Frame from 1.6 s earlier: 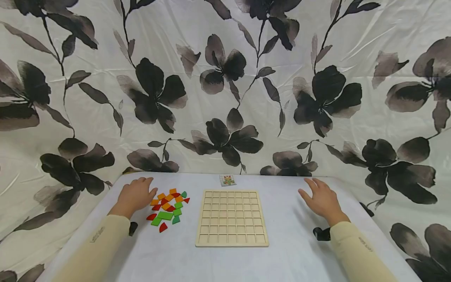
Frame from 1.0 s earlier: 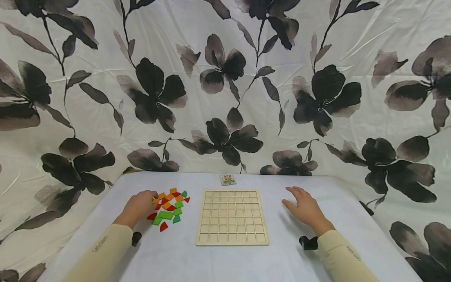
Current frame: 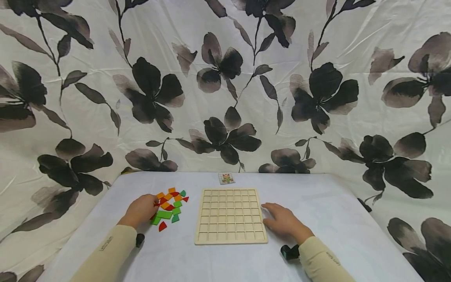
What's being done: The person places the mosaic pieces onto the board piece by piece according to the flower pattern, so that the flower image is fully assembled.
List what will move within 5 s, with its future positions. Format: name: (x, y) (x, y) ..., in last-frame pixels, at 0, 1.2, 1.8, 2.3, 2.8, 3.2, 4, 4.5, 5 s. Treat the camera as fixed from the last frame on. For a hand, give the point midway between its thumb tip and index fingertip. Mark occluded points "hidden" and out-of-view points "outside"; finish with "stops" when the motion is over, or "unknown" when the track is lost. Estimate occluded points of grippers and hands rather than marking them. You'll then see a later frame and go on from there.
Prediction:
red quarter-circle mosaic piece: (156, 206) (156, 206) (186, 200) (206, 200) (220, 200) (229, 199) (238, 198) stops
left hand: (152, 207) (152, 207) (181, 196) (200, 196) (215, 194) (223, 194) (232, 193) (234, 196) (222, 192)

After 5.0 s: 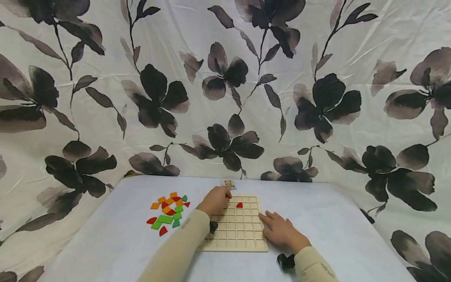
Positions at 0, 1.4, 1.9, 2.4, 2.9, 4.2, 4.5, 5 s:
red quarter-circle mosaic piece: (176, 199) hidden (178, 199) (177, 198) (181, 196) (219, 200) (223, 203) (225, 204)
left hand: (224, 198) (173, 202) (172, 201) (171, 200) (176, 195) (212, 196) (217, 198) (219, 201)

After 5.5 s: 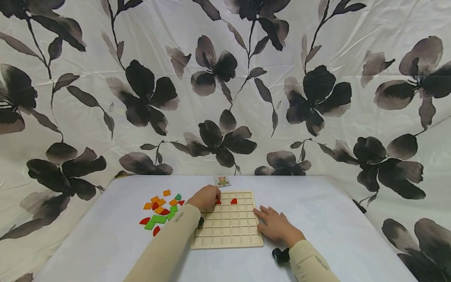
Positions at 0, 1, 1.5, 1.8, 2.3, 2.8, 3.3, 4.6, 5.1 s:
red triangle mosaic piece: (181, 202) hidden hidden hidden (182, 201) (183, 201) (185, 198) (223, 197) (226, 198)
left hand: (212, 200) (202, 197) (185, 195) (179, 199) (178, 203) (178, 203) (180, 202) (218, 200) (222, 200)

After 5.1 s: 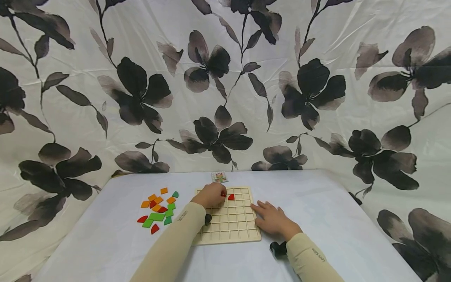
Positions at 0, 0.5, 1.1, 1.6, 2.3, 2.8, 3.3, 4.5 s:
left hand: (219, 197) (219, 196) (219, 196) (218, 196) (203, 192) (183, 193) (166, 199) (153, 207)

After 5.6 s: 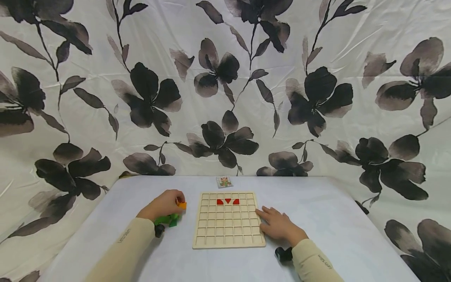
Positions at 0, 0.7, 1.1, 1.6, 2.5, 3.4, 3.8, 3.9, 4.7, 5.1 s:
orange square mosaic piece: (183, 206) (210, 207) (220, 208) (228, 207) stops
left hand: (178, 206) (206, 207) (215, 206) (223, 206) (223, 208) (205, 200) (189, 196) (185, 196) (171, 201) (172, 202)

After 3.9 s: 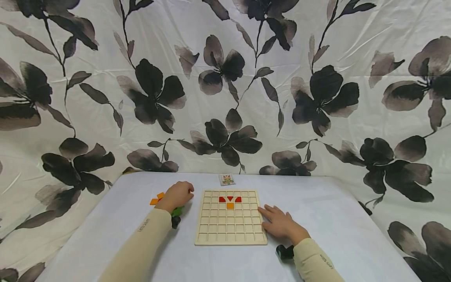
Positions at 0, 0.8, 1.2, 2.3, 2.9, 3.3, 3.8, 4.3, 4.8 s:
orange square mosaic piece: hidden hidden hidden (189, 199) (203, 203) (212, 205) (220, 205) stops
left hand: (188, 193) (174, 198) (175, 199) (183, 198) (199, 202) (207, 206) (213, 204) (218, 204) (217, 205)

